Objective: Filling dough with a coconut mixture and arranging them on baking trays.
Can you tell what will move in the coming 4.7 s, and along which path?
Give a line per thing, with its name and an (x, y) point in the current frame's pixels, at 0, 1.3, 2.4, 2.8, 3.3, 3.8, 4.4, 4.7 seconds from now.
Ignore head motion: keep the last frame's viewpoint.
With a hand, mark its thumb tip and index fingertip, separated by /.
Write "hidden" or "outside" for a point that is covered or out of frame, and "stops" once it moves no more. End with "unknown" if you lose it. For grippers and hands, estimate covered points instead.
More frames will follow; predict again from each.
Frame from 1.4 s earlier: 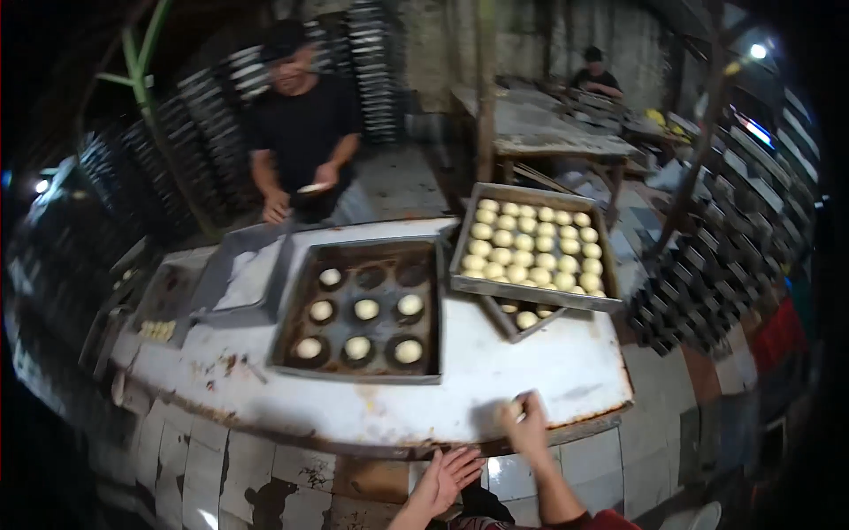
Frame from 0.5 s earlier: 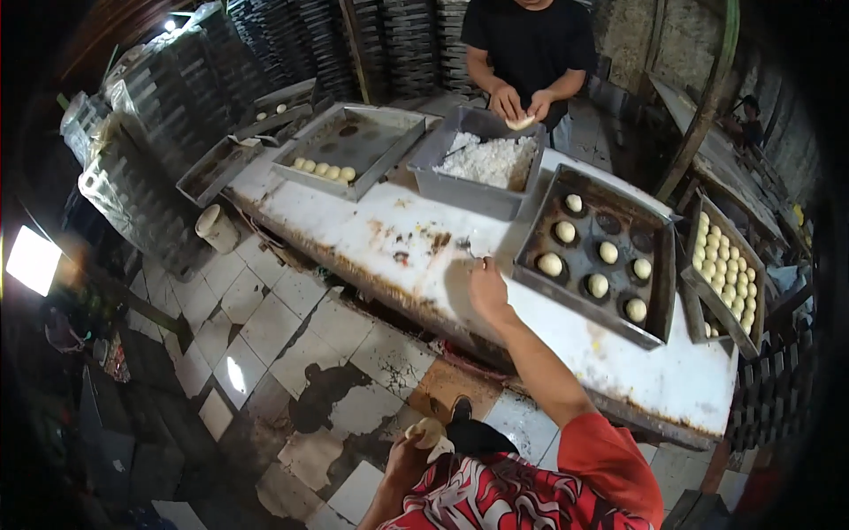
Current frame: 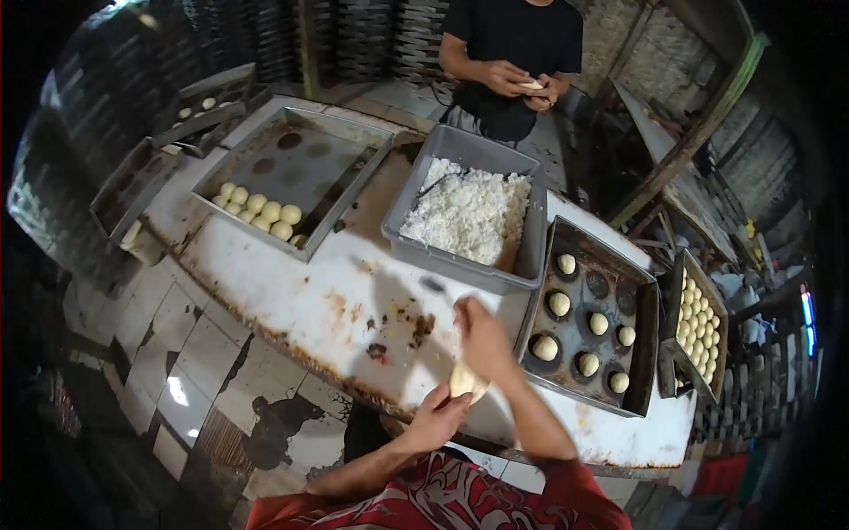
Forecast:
pale dough ball: (467, 382) (464, 242) (522, 487) hidden hidden hidden (604, 283) (608, 284)
metal spoon: (439, 290) (481, 257) (488, 362) stops
left hand: (457, 397)/(462, 383) (458, 251)/(463, 247) (524, 476)/(527, 470) (644, 445)/(646, 432) (613, 451)/(613, 441) (627, 447)/(628, 438) (563, 431)/(564, 422) (575, 441)/(573, 436)
right hand: (465, 311)/(468, 307) (492, 297)/(489, 270) (531, 489)/(536, 480) (645, 462)/(643, 460) (651, 428)/(651, 428) (648, 440)/(653, 438) (599, 281)/(607, 280) (674, 304)/(677, 305)

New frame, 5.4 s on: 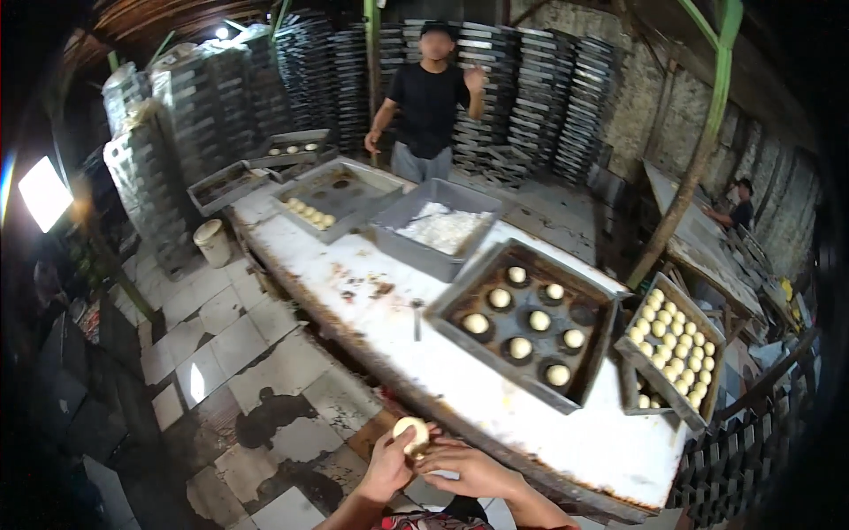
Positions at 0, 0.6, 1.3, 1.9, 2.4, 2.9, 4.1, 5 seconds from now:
pale dough ball: (411, 433) (354, 416) (366, 287) (310, 247) (379, 234) (362, 271) (612, 421) hidden
metal spoon: (417, 318) (417, 309) (410, 232) (411, 239) (408, 215) (409, 300) (413, 321) (413, 321)
left hand: (409, 431)/(423, 425) (346, 415)/(356, 408) (349, 292)/(362, 288) (299, 257)/(316, 253) (368, 228)/(378, 228) (366, 259)/(362, 256) (611, 433)/(610, 415) (557, 452)/(566, 438)
right hand: (435, 467)/(431, 463) (409, 331)/(422, 323) (418, 245)/(424, 248) (425, 247)/(425, 248) (414, 228)/(417, 231) (412, 325)/(416, 315) (592, 467)/(595, 456) (605, 460)/(610, 453)

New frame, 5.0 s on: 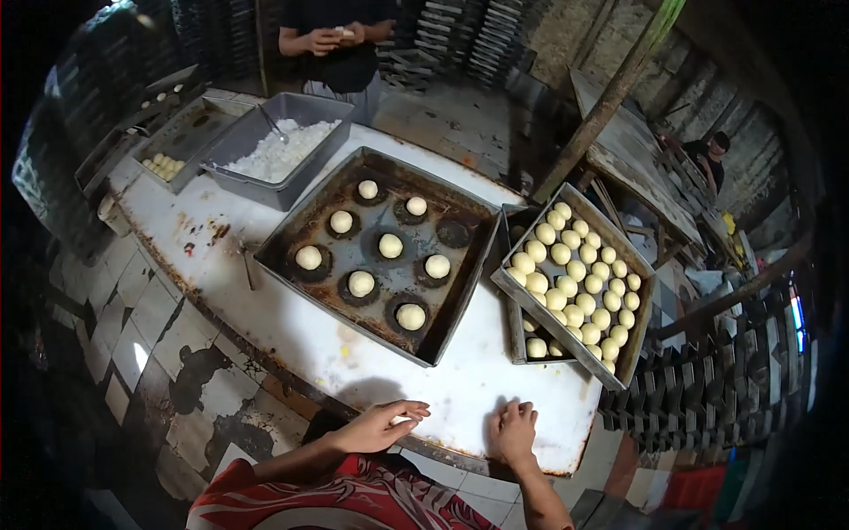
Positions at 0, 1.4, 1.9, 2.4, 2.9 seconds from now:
metal tray with a few dough balls: (537, 344) (528, 344) (549, 365) (554, 358) (554, 358)
left hand: (415, 425)/(428, 407) (502, 322)/(497, 319) (533, 366)/(522, 328) (349, 328)/(350, 317) (291, 188)/(281, 186)
right hand: (499, 420)/(505, 411) (533, 370)/(550, 357) (545, 388)/(556, 382) (517, 389)/(528, 377) (460, 342)/(470, 326)

